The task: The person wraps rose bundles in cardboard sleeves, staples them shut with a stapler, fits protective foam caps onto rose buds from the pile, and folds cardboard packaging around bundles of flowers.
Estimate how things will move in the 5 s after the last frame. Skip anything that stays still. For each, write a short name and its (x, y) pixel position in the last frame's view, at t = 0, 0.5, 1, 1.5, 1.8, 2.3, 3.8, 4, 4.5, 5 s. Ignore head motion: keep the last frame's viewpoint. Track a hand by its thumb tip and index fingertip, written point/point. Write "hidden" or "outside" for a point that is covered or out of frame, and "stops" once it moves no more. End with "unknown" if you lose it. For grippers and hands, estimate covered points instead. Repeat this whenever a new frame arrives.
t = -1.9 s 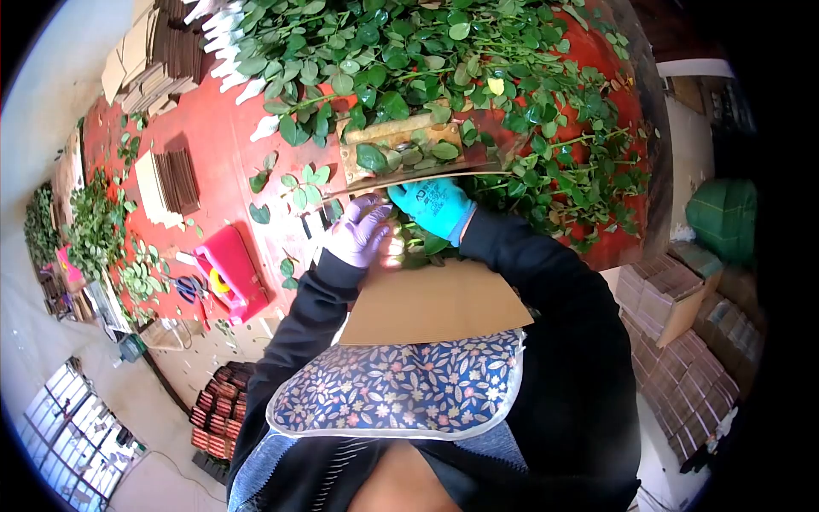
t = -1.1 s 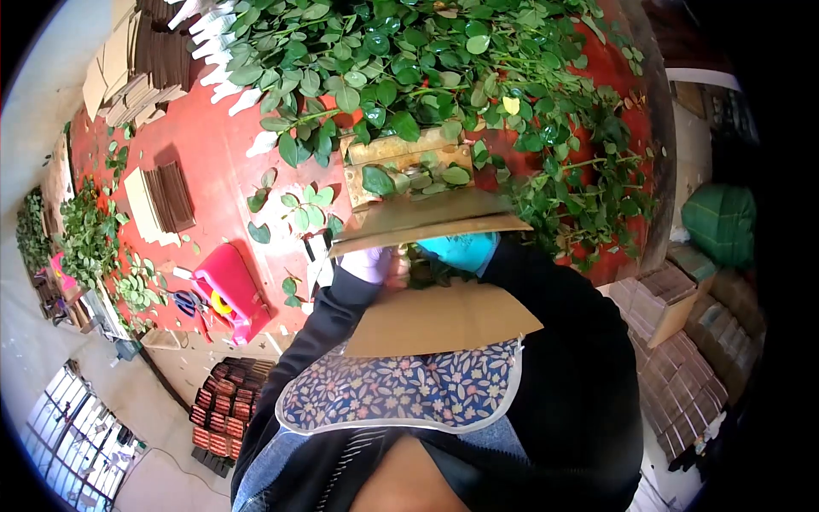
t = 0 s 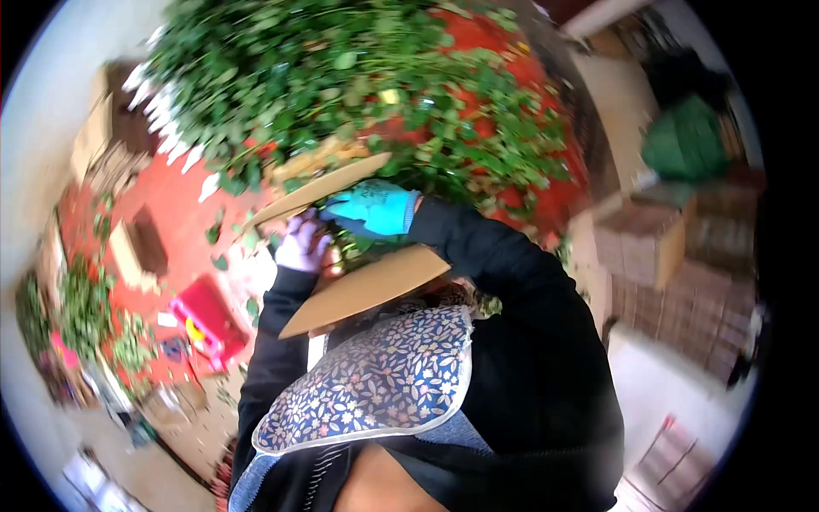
long corrugated cardboard sheet: hidden hidden (542, 173) (507, 188) (543, 259) (615, 182) hidden (115, 50) (224, 172) (316, 215)
left hand: (324, 238)/(319, 222) (244, 309)/(237, 307) (311, 362)/(303, 360) (344, 374)/(335, 370) (370, 341)/(362, 337) (509, 299)/(516, 265) (70, 325)/(71, 315) (152, 308)/(158, 289) (262, 267)/(269, 253) (306, 299)/(302, 300)
right hand: (347, 223)/(328, 213) (504, 257)/(507, 250) (520, 195)/(521, 179) (534, 182)/(541, 183) (534, 324)/(535, 319) (609, 239)/(619, 221) unknown

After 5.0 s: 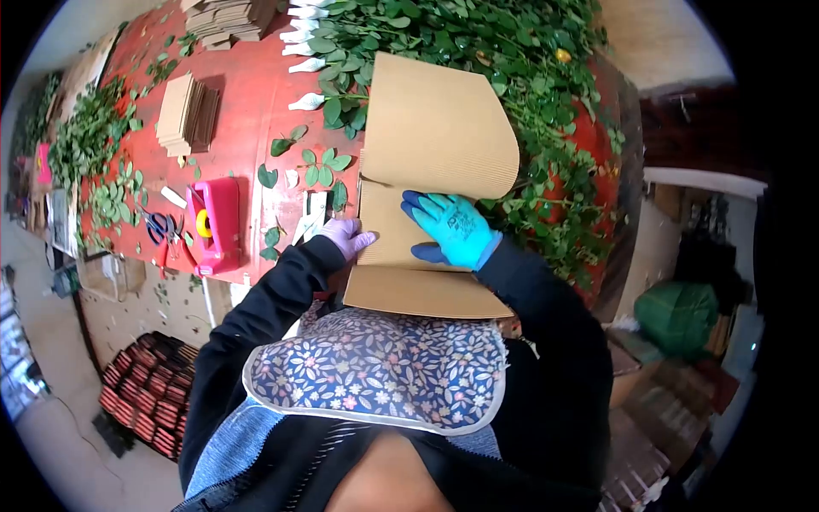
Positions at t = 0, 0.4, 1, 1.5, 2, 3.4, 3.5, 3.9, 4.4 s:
stack of small cardboard pieces: (187, 115) (187, 115) (187, 115) (187, 115) (192, 108) (242, 136) (232, 133) (228, 133) (234, 138)
left hand: (375, 239)/(362, 238) (371, 254)/(354, 243) (343, 221)/(322, 217) (171, 113)/(147, 121) (190, 116)/(187, 112) (254, 163)/(200, 147) (248, 155)/(193, 142) (223, 133)/(198, 123) (216, 121)/(197, 118)
right hand: (420, 248)/(409, 206) (414, 251)/(405, 208) (404, 257)/(388, 215) stops

